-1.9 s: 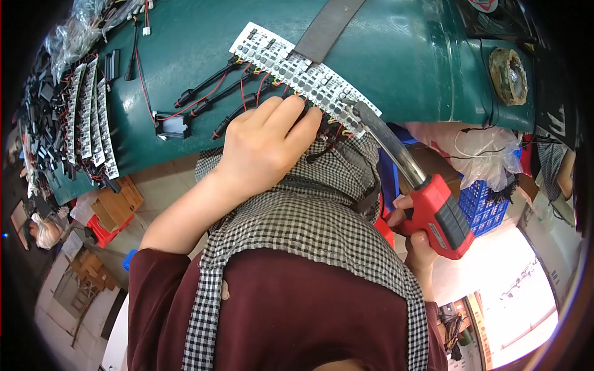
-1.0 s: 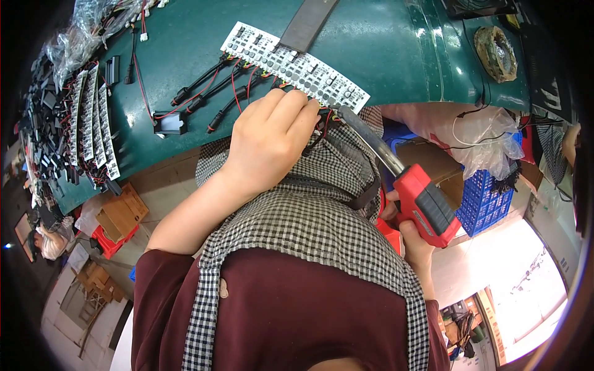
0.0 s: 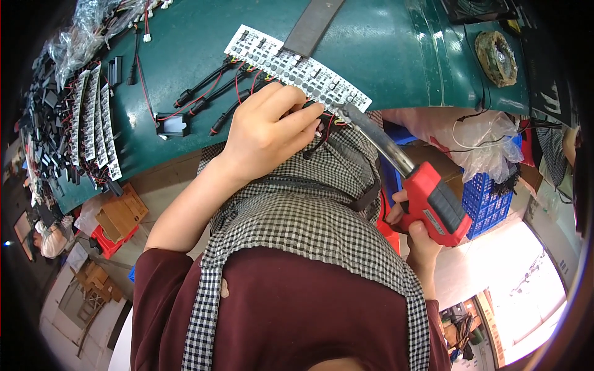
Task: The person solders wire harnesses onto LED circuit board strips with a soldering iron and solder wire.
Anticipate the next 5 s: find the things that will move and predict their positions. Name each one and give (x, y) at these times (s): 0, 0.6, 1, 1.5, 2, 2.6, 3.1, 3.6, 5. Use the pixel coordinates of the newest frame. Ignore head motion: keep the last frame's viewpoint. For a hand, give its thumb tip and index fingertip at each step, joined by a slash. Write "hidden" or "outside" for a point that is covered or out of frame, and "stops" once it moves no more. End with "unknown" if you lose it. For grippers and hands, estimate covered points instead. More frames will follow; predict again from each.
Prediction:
red soldering gun: (431, 198) (424, 200) (444, 191) (434, 128) (448, 181) (426, 207) (427, 207) (435, 206) (459, 208)
left hand: (307, 120)/(319, 107) (305, 119)/(319, 106) (306, 119)/(320, 104) (312, 120)/(324, 107) (312, 121)/(324, 108) stops
right hand: (422, 224)/(405, 187) (396, 225)/(405, 178) (430, 218)/(411, 182) (432, 152)/(408, 102) (433, 211)/(411, 162) (394, 230)/(410, 181) (392, 229)/(406, 184) (417, 233)/(402, 194) (445, 233)/(426, 190)

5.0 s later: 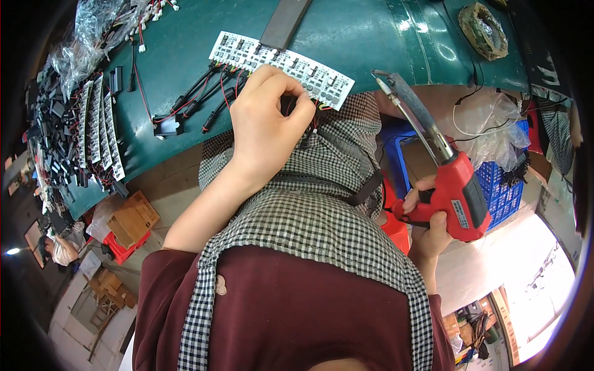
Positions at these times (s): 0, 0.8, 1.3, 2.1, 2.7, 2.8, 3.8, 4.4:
red soldering gun: (459, 191) (455, 185) (450, 185) (451, 182) (450, 182) (450, 182) (446, 193) (443, 191)
left hand: (304, 99)/(298, 98) (295, 112)/(296, 97) (298, 114)/(308, 102) (299, 103)/(295, 100) (296, 112)/(294, 105) (295, 112)/(293, 105) (292, 119)/(302, 105) (296, 119)/(306, 105)
right hand: (444, 219)/(424, 176) (439, 213)/(420, 173) (437, 214)/(414, 177) (436, 210)/(411, 178) (434, 210)/(410, 176) (434, 209)/(410, 176) (431, 219)/(407, 190) (423, 217)/(403, 184)

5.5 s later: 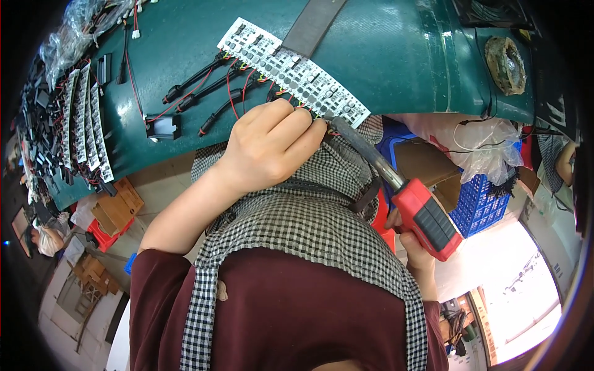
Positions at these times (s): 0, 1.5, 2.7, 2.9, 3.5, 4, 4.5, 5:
red soldering gun: (423, 213) (416, 221) (448, 129) (431, 120) (449, 195) (423, 228) (433, 224) (456, 112)
left hand: (306, 135)/(317, 123) (316, 136)/(324, 125) (323, 136)/(332, 126) (323, 137)/(336, 127) (326, 139)/(336, 126) (322, 138)/(335, 128) (333, 135)/(333, 125) (330, 130)/(330, 121)
right hand: (390, 240)/(405, 191) (384, 241)/(397, 197) (450, 152)/(422, 95) (437, 142)/(410, 86) (437, 225)/(417, 172) (400, 252)/(403, 203) (419, 249)/(398, 214) (466, 129)/(426, 81)

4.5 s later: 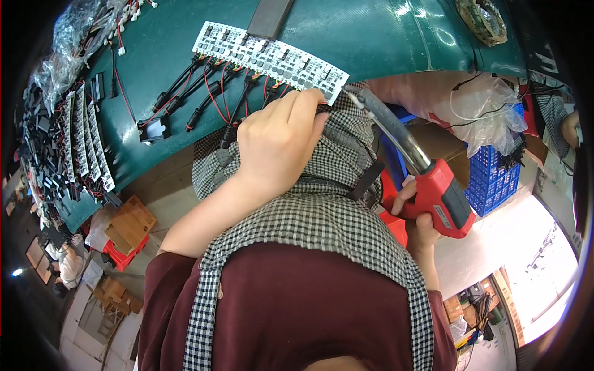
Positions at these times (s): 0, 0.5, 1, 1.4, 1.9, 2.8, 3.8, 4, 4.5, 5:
red soldering gun: (440, 193) (437, 65) (408, 45) (438, 80) (454, 188) (426, 202) (437, 200) (439, 200) (444, 198) (446, 198)
left hand: (318, 114)/(315, 103) (312, 108)/(310, 99) (312, 104)/(308, 97) (313, 108)/(307, 98) (310, 115)/(316, 106) (310, 122)/(318, 106) (311, 120)/(319, 107) (309, 119)/(317, 107) (310, 111)/(317, 106) (308, 105)/(302, 102)
right hand: (427, 221)/(402, 190) (451, 78)/(399, 41) (421, 52)/(371, 24) (446, 95)/(402, 57) (445, 217)/(412, 172) (397, 226)/(403, 176) (424, 233)/(401, 183) (424, 229)/(402, 182) (430, 225)/(405, 180) (431, 224)/(408, 178)

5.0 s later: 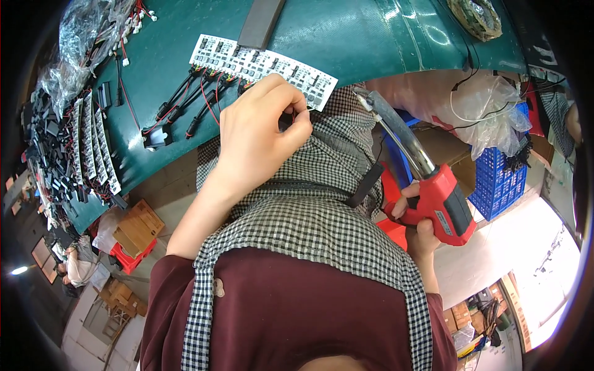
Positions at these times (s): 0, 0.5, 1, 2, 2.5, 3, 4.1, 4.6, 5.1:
red soldering gun: (443, 200) (445, 204) (435, 207) (434, 206) (431, 200) (427, 198) (451, 190) (502, 113) outside
dark flat metal bar: (262, 21) (262, 21) (262, 21) (262, 21) (262, 21) (262, 21) (262, 21) (262, 21) outside
left hand: (301, 111)/(294, 108) (300, 116)/(299, 110) (306, 115)/(306, 107) (305, 114)/(303, 107) (296, 124)/(302, 111) (297, 129)/(306, 115) (292, 131)/(306, 114) (188, 51)/(181, 25) (233, 54)/(228, 19)
right hand: (427, 227)/(405, 182) (425, 231)/(405, 185) (398, 227)/(404, 186) (387, 229)/(405, 182) (405, 230)/(405, 175) (400, 227)/(403, 171) (438, 225)/(411, 180) (410, 133)/(509, 60) (258, 27)/outside

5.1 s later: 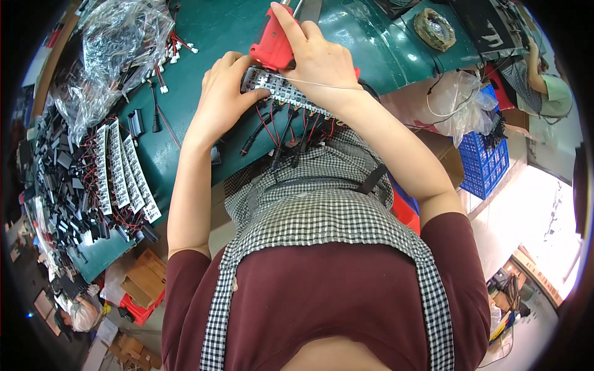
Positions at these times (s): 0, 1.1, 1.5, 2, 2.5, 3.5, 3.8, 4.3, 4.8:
red soldering gun: (277, 39) (379, 77) (392, 82) (402, 99) (383, 80) (358, 53) (336, 65) (418, 104) (487, 180)
white LED circuit board strip with wires: (286, 93) (299, 126) (198, 21) (243, 64) (248, 90) (268, 87) stops
dark flat metal bar: (311, 11) (351, 40) (351, 40) (351, 40) (351, 40) (283, 51) (274, 52) (287, 51) (287, 51)
left hand: (263, 89)/(256, 60) (297, 139)/(288, 122) outside (238, 46)/(240, 41) (260, 92)/(248, 60) (285, 100)/(259, 78) (293, 103)/(266, 80) (131, 73)/(131, 72) (144, 74)/(138, 76)
right hand: (283, 67)/(280, 7) (367, 96)/(391, 49) (371, 99)/(410, 60) (376, 110)/(420, 80) (369, 99)/(399, 59) (342, 82)/(359, 18) (341, 83)/(334, 30) (380, 122)/(421, 60) (452, 179)/(483, 145)

